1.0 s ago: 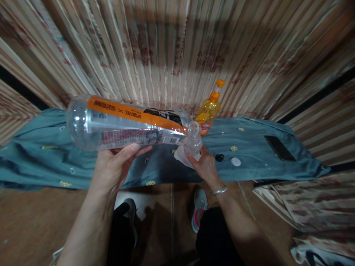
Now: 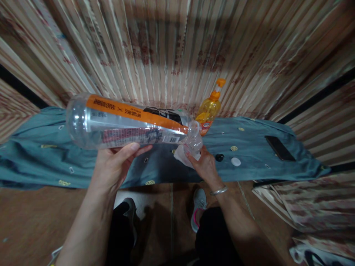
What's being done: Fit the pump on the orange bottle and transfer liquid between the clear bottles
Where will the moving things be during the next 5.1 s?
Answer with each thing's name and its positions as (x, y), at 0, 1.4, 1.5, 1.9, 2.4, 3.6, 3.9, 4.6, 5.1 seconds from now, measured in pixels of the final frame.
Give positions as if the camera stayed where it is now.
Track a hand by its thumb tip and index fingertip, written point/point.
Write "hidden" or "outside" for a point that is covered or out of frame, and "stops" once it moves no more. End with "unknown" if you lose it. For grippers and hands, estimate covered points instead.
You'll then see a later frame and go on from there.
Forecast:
large clear bottle with orange and silver label: (130, 124) (127, 123) (127, 123) (127, 123) (126, 122) (122, 120) stops
left hand: (144, 142)/(130, 117) (144, 142)/(136, 133) (144, 142)/(135, 132) (144, 143)/(134, 133) (145, 143)/(135, 131) (145, 142)/(124, 113) (145, 142)/(125, 112) (144, 143)/(129, 125) (144, 142)/(132, 132)

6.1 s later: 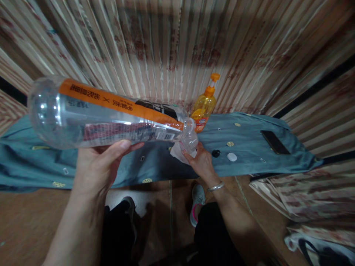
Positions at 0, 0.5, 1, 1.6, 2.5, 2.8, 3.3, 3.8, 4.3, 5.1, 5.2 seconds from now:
large clear bottle with orange and silver label: (108, 116) (108, 116) (108, 116) (107, 115) (106, 114) (105, 114) (104, 113) (103, 112) stops
left hand: (134, 142)/(121, 128) (135, 142)/(115, 119) (135, 140)/(119, 128) (135, 139)/(123, 128) (136, 140)/(123, 131) (137, 139)/(120, 125) (136, 139)/(121, 135) (134, 139)/(125, 136) (133, 138)/(124, 132) (133, 136)/(118, 120) (133, 136)/(117, 119)

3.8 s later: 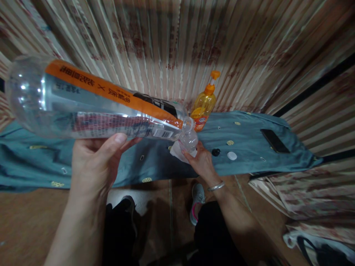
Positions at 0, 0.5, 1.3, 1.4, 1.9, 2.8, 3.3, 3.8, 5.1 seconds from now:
large clear bottle with orange and silver label: (98, 106) (100, 105) (99, 103) (99, 103) (99, 104) (98, 102) (97, 101) (96, 100) (95, 98)
left hand: (132, 135)/(122, 132) (131, 133)/(122, 127) (131, 132)/(115, 115) (131, 132)/(114, 114) (132, 132)/(114, 112) (131, 131)/(114, 116) (131, 131)/(118, 127) (132, 132)/(122, 121) (133, 131)/(114, 119)

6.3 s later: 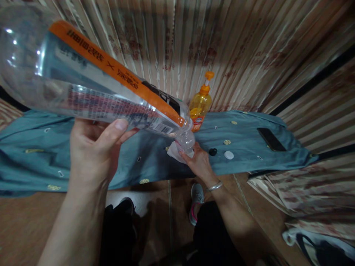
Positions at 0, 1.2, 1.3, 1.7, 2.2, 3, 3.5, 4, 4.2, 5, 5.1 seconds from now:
large clear bottle with orange and silver label: (95, 82) (97, 80) (96, 80) (96, 78) (96, 77) (98, 78) (98, 77) (101, 80) (102, 81) stops
left hand: (132, 122)/(108, 99) (133, 121)/(108, 93) (135, 122)/(106, 90) (132, 121)/(105, 90) (133, 122)/(106, 92) (136, 123)/(94, 78) (141, 124)/(116, 103) (141, 125)/(103, 84) (142, 125)/(111, 92) (143, 128)/(110, 89) (146, 129)/(110, 83)

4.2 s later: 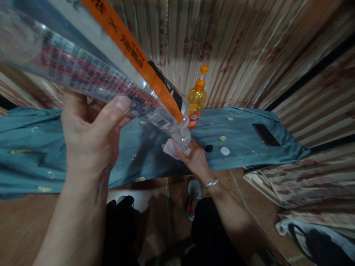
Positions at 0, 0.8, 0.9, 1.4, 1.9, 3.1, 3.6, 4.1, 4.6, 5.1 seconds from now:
large clear bottle with orange and silver label: (94, 55) (97, 53) (98, 52) (101, 52) (89, 56) (132, 127) (139, 127) (129, 130) (114, 126) (117, 127)
left hand: (141, 111)/(104, 74) (142, 113)/(103, 70) (145, 114)/(103, 63) (151, 114)/(106, 65) (137, 104)/(98, 76) (116, 130)/(122, 131) (118, 137)/(134, 133) (115, 140)/(133, 134) (111, 140)/(127, 134) (130, 141)/(142, 141)
right hand: (176, 149)/(184, 140) (175, 150)/(182, 141) (175, 150)/(182, 141) (174, 150)/(182, 141) (175, 150)/(183, 141) (176, 151)/(183, 141) (172, 150)/(179, 143) (171, 149)/(178, 142) stops

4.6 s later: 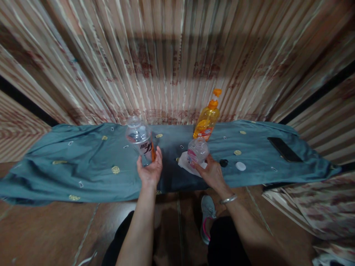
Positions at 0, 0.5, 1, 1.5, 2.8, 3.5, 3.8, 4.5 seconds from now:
small black bottle cap: (224, 163) (224, 163) (224, 163) (224, 163) (225, 161) (199, 142) (199, 144) hidden
left hand: (143, 155)/(154, 149) (160, 156)/(168, 155) (207, 165)/(190, 144) (206, 163)/(195, 146) (206, 163)/(193, 147) (204, 166)/(193, 148) stops
right hand: (193, 162)/(199, 157) (194, 162)/(200, 157) (199, 167)/(198, 155) (229, 161)/(233, 147) (230, 163)/(225, 155) (206, 147)/(197, 146) (201, 148)/(199, 150) (199, 152)/(199, 153)

